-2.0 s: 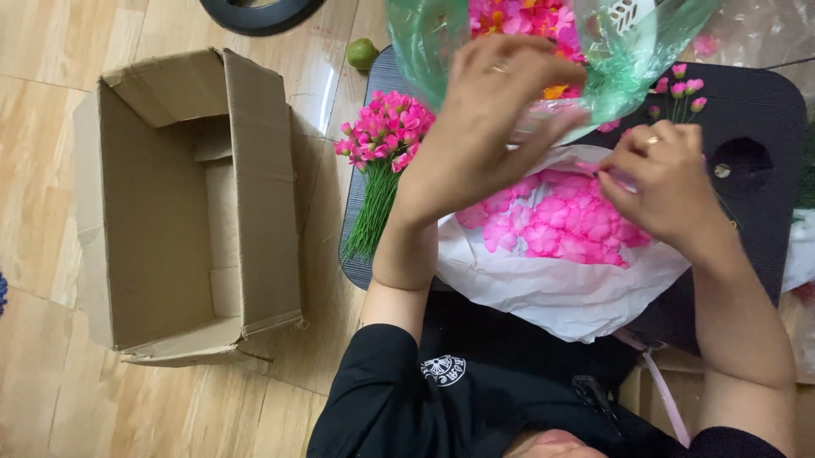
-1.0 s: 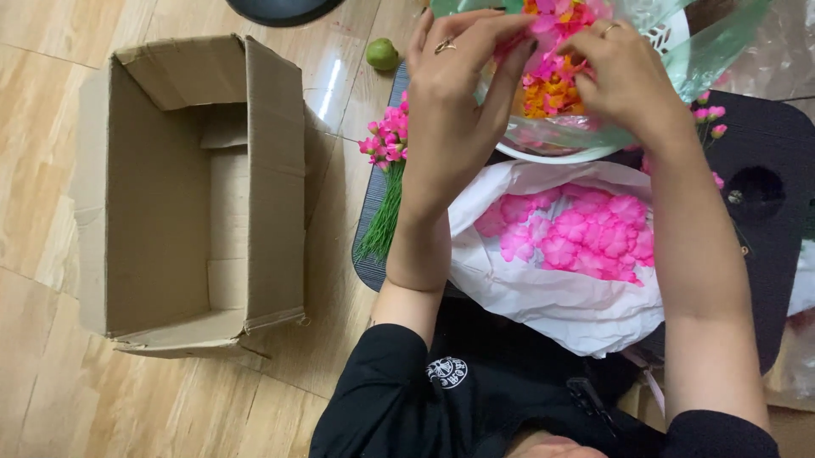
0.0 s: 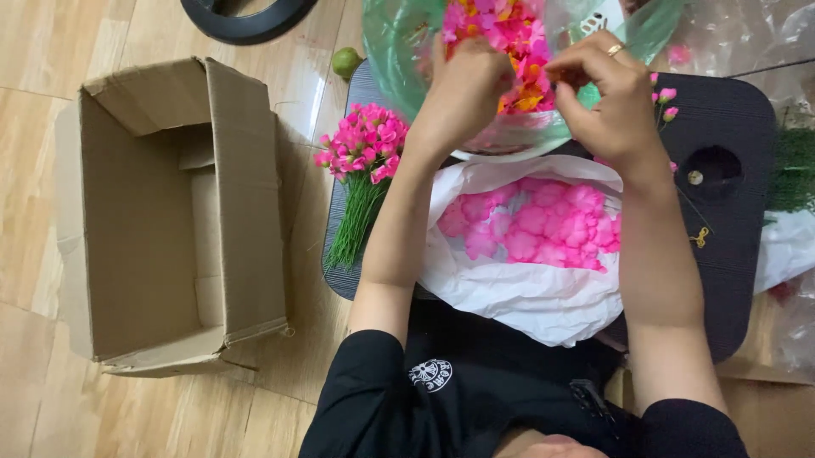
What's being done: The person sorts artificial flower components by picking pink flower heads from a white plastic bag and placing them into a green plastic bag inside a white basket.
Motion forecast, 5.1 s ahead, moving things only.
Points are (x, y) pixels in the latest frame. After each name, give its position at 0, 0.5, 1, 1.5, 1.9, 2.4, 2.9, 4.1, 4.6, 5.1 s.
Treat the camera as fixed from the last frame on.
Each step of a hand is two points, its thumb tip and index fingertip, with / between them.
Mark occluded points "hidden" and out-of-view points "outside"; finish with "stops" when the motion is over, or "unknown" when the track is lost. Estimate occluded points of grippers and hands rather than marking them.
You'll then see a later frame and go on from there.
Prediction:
pink artificial flower head: (545, 71) (566, 68) (596, 69) (592, 57) (608, 54) (611, 62) (642, 95) (679, 136) (595, 132) (581, 112)
pink fabric petal piece: hidden (563, 45) (569, 37) (587, 58) hidden hidden hidden hidden hidden hidden
pink fabric petal piece: hidden hidden hidden hidden hidden hidden hidden (594, 109) (588, 95) (582, 80)
left hand: (502, 84)/(505, 89) (549, 68)/(559, 48) (545, 33)/(560, 15) (574, 68)/(587, 44) (577, 75)/(596, 49) (580, 76)/(600, 55) (572, 162)/(568, 165) (544, 139)/(610, 113) (575, 75)/(581, 55) (572, 79)/(583, 62)
right hand: (561, 85)/(548, 73) (577, 86)/(577, 66) (607, 89)/(614, 69) (599, 74)/(606, 70) (602, 74)/(614, 73) (596, 78)/(638, 17) (626, 94)/(640, 67) (656, 142)/(687, 110) (597, 139)/(581, 110) (584, 121)/(596, 104)

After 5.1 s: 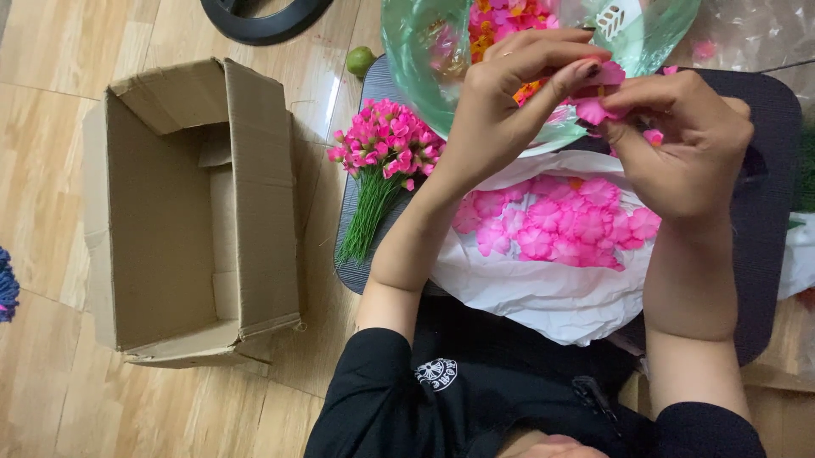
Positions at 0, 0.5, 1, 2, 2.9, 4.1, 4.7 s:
pink artificial flower head: (597, 109) (613, 121) (600, 111) (696, 84) hidden hidden hidden
pink fabric petal piece: (599, 76) (587, 69) (612, 61) hidden hidden hidden hidden
pink fabric petal piece: hidden hidden hidden hidden hidden (579, 66) (608, 69)
left hand: (588, 76)/(600, 58) (574, 65)/(585, 44) (591, 86)/(592, 9) (616, 82)/(608, 14) (636, 182)/(637, 170) (579, 65)/(582, 49) (594, 77)/(601, 58)
right hand: (601, 118)/(614, 101) (610, 131)/(630, 111) (607, 114)/(616, 96) (704, 100)/(713, 78) (568, 63)/(578, 57) (626, 113)/(610, 85) (607, 110)/(608, 92)

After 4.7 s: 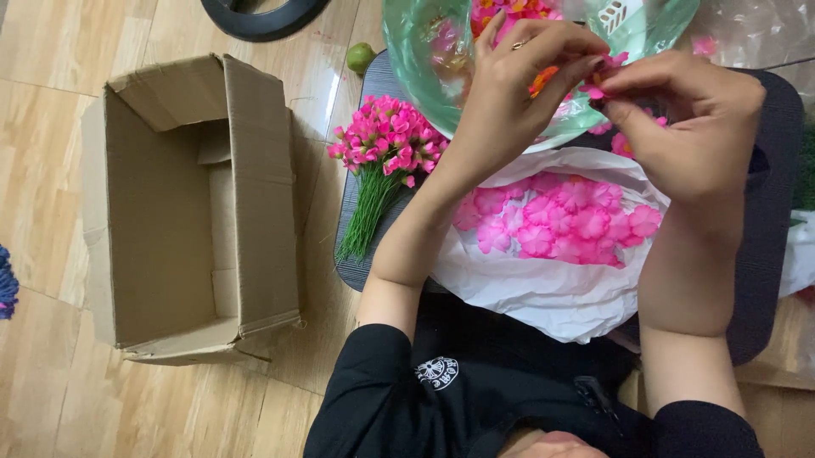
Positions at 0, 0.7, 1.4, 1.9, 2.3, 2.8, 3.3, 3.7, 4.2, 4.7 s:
pink artificial flower head: (601, 81) (625, 71) (629, 82) (693, 67) (668, 80) (634, 94) (604, 112) (612, 76) (629, 94) (666, 76)
pink fabric petal piece: hidden hidden hidden hidden hidden (585, 120) (597, 66) (615, 67) hidden hidden
left hand: (595, 73)/(601, 54) (604, 90)/(613, 75) (617, 77)/(612, 66) (575, 180)/(578, 177) (580, 185)/(573, 188) (556, 111)/(590, 88) (584, 74)/outside (593, 69)/(603, 27) (602, 95)/(619, 57) (587, 154)/(582, 148)
right hand: (607, 106)/(608, 88) (612, 94)/(610, 45) (619, 90)/(622, 71) (695, 68)/(723, 52) (673, 98)/(694, 59) (640, 115)/(649, 86) (608, 118)/(619, 103) (611, 95)/(624, 85) (615, 102)/(634, 71) (677, 87)/(668, 72)

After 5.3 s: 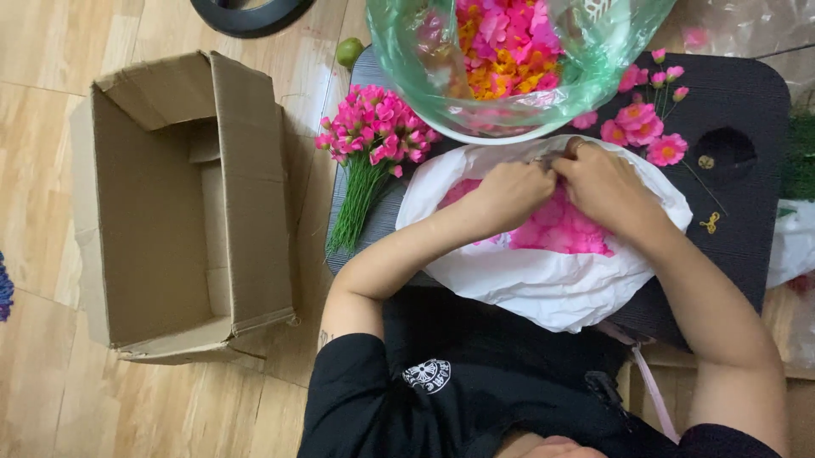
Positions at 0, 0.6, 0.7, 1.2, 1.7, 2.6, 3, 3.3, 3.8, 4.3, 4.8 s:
pink artificial flower head: hidden (580, 156) (574, 160) (576, 170) (556, 181) (555, 177) (563, 185) (574, 200) (552, 186) (562, 184) (573, 175)
left hand: (527, 186)/(539, 186) (537, 173)/(543, 165) (533, 166)/(543, 157) (528, 158)/(537, 153) (546, 173)/(550, 159) (543, 177)/(557, 169) (541, 176)/(552, 167) (534, 170)/(550, 168) (545, 177)/(552, 162) (546, 183)/(558, 177) (545, 186)/(554, 169)
right hand: (567, 181)/(556, 176) (579, 165)/(586, 158) (574, 169)/(583, 162) (574, 175)/(584, 173) (558, 190)/(558, 182) (558, 184)/(560, 183) (562, 187)/(568, 185) (567, 199)/(576, 197) (556, 192)/(559, 191) (560, 187)/(570, 173) (573, 174)/(574, 168)

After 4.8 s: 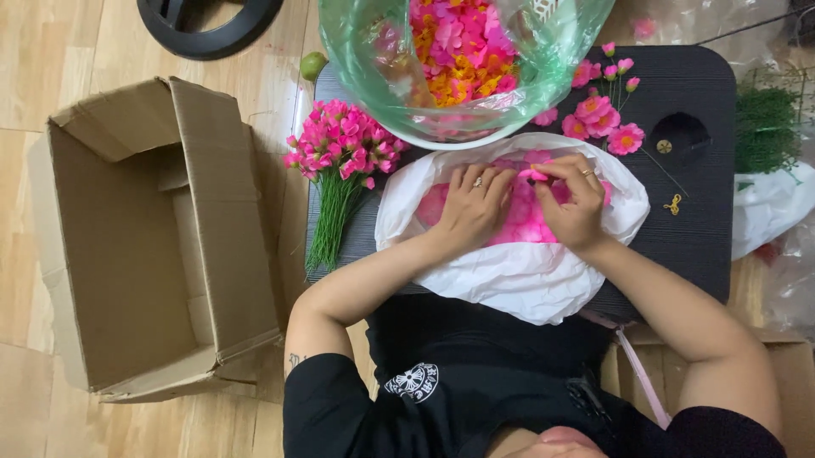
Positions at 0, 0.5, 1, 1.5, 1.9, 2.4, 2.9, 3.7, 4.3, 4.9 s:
pink artificial flower head: (535, 174) (534, 180) (534, 181) (531, 192) (518, 190) (520, 184) (517, 190) (523, 199) (522, 191) (522, 181)
left hand: (510, 186)/(517, 170) (501, 192)/(506, 182) (503, 180)/(507, 166) (500, 174)/(510, 167) (509, 181)/(514, 169) (505, 178)/(515, 172) (509, 176)/(518, 167) (511, 182)/(522, 177) (515, 179)/(512, 187) (503, 172)/(509, 164)
right hand: (535, 173)/(534, 167) (529, 181)/(536, 176) (529, 181)/(536, 177) (526, 190)/(530, 186) (525, 190)/(522, 189) (524, 185)/(523, 185) (522, 194)/(521, 190) (525, 198)/(528, 196) (532, 189)/(528, 197) (536, 185)/(531, 187)

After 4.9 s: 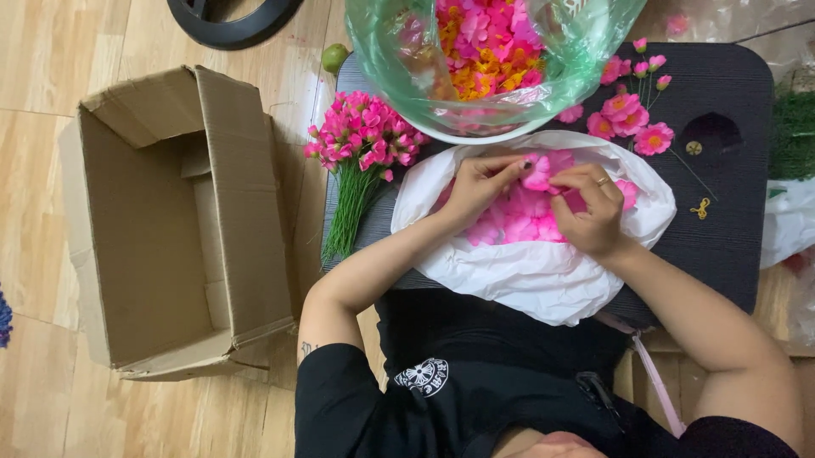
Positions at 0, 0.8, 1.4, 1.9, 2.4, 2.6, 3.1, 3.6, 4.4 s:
pink artificial flower head: (540, 177) (539, 187) (550, 185) (613, 122) (607, 124) (604, 125) (597, 127) stops
orange flower center: hidden hidden hidden hidden hidden hidden (533, 42) (578, 165) (565, 175)
left hand: (521, 168)/(527, 160) (530, 178)/(537, 171) (539, 188)/(546, 184) (539, 199)/(541, 179) (531, 202)/(540, 181) (532, 201)/(539, 183) (531, 191)/(538, 175) (534, 200)/(551, 169) (534, 179)/(531, 165)
right hand: (554, 182)/(549, 183) (548, 189)/(548, 192) (552, 189)/(557, 194) (619, 131)/(633, 118) (519, 71)/(478, 38) (514, 49)/(501, 39) (543, 57)/(534, 50) (578, 181)/(585, 174) (556, 176)/(564, 167)

